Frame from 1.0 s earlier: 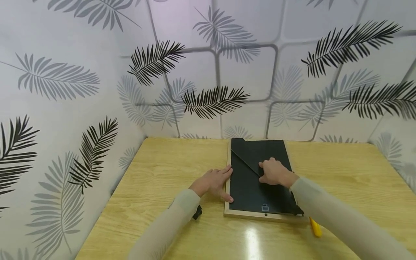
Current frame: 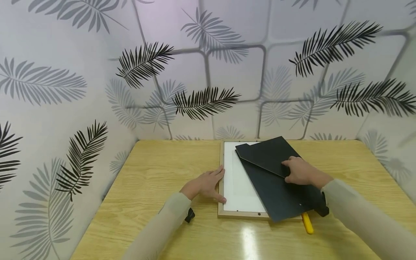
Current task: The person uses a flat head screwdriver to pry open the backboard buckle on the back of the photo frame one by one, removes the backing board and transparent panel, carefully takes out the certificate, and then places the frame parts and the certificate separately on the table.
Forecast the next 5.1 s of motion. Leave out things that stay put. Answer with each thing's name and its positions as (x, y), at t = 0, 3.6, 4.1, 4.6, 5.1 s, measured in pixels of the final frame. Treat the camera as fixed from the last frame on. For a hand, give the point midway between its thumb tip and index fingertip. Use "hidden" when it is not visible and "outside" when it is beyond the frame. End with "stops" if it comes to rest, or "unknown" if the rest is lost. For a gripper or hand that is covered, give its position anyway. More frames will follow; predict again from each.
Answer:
black backing board: (278, 178) (327, 175) (323, 173) (321, 170) (319, 169)
left hand: (226, 180) (208, 182) stops
right hand: (278, 168) (352, 168) (338, 174) (335, 175) (318, 177)

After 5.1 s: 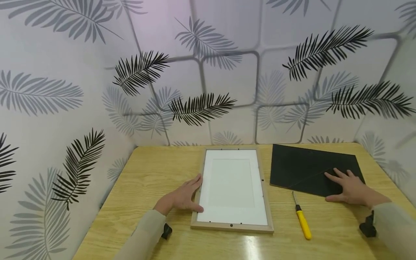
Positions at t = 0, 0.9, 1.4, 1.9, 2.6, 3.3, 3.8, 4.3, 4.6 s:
black backing board: (317, 172) (328, 165) (334, 166) stops
left hand: (205, 187) (205, 188) (205, 188) (206, 187) (206, 183) (206, 182) (206, 181) (205, 178) (205, 174)
right hand: (317, 181) (336, 175) (343, 175) (332, 172) (252, 174) stops

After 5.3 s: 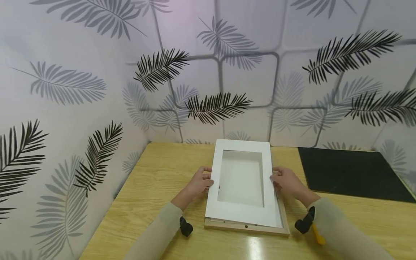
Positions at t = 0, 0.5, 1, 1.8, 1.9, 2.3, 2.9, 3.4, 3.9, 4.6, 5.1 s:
white mat border: (242, 179) (242, 179) (249, 177) (251, 178) (251, 178) (279, 173) (301, 179) (295, 180) (289, 184) stops
wooden photo frame: (246, 188) (246, 188) (246, 188) (246, 189) (246, 189) (232, 192) (222, 193) (222, 192) (223, 192) (219, 193) (217, 192)
white certificate sheet: (244, 183) (244, 183) (244, 183) (247, 185) (247, 185) (231, 190) (222, 191) (222, 191) (222, 191) (219, 192) (217, 190)
left hand: (214, 171) (215, 172) (217, 174) (216, 175) (215, 175) (204, 178) (196, 180) (196, 180) (196, 180) (193, 181) (191, 181)
right hand: (267, 169) (264, 170) (270, 168) (272, 168) (272, 168) (298, 165) (321, 176) (319, 182) (319, 181) unknown

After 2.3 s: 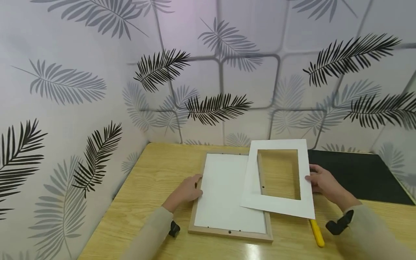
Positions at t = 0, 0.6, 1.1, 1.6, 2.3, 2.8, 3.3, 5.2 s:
white mat border: (279, 175) (300, 181) (295, 181) (289, 185) stops
wooden photo frame: (232, 193) (222, 194) (221, 194) (222, 194) (219, 194) (217, 193) (216, 193) (209, 196)
white certificate sheet: (231, 191) (222, 192) (222, 192) (222, 192) (218, 193) (217, 192) (217, 192) (209, 195)
left hand: (203, 179) (195, 181) (195, 181) (196, 181) (193, 182) (191, 182) (191, 182) (181, 181)
right hand: (298, 167) (321, 178) (318, 184) (318, 183) unknown

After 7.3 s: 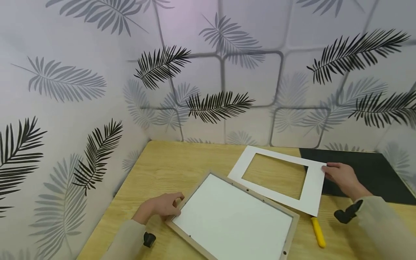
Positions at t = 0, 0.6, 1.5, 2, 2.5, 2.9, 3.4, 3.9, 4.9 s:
white mat border: (277, 177) (259, 169) (259, 166) (260, 165) stops
wooden photo frame: (234, 220) (245, 223) (255, 222) stops
white certificate sheet: (234, 220) (245, 222) (255, 221) (257, 221) (258, 223) (258, 223) (259, 223) (259, 222) (222, 182)
left hand: (186, 201) (196, 206) (203, 207) (205, 208) (213, 192) (219, 191) (219, 192) (221, 192) (186, 168)
right hand: (315, 162) (292, 157) (283, 162) (287, 159) (304, 194) (294, 198) stops

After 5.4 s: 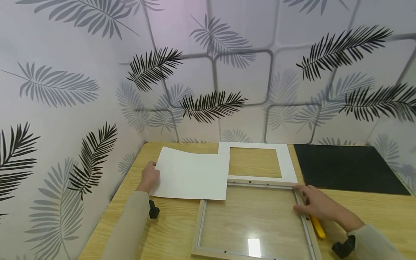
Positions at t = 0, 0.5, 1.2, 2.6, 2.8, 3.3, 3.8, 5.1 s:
wooden photo frame: (254, 220) (254, 220) (254, 220) (250, 212) stops
white certificate sheet: (192, 175) (191, 175) (175, 163) stops
transparent panel: (254, 220) (254, 220) (254, 220) (250, 212) (247, 213) stops
left hand: (161, 165) (181, 176) (169, 168) (204, 180) (204, 179) (204, 179) (206, 182) (204, 179)
right hand: (286, 192) (286, 192) (287, 192) (286, 183) (282, 185) (280, 177) (280, 177) (276, 173)

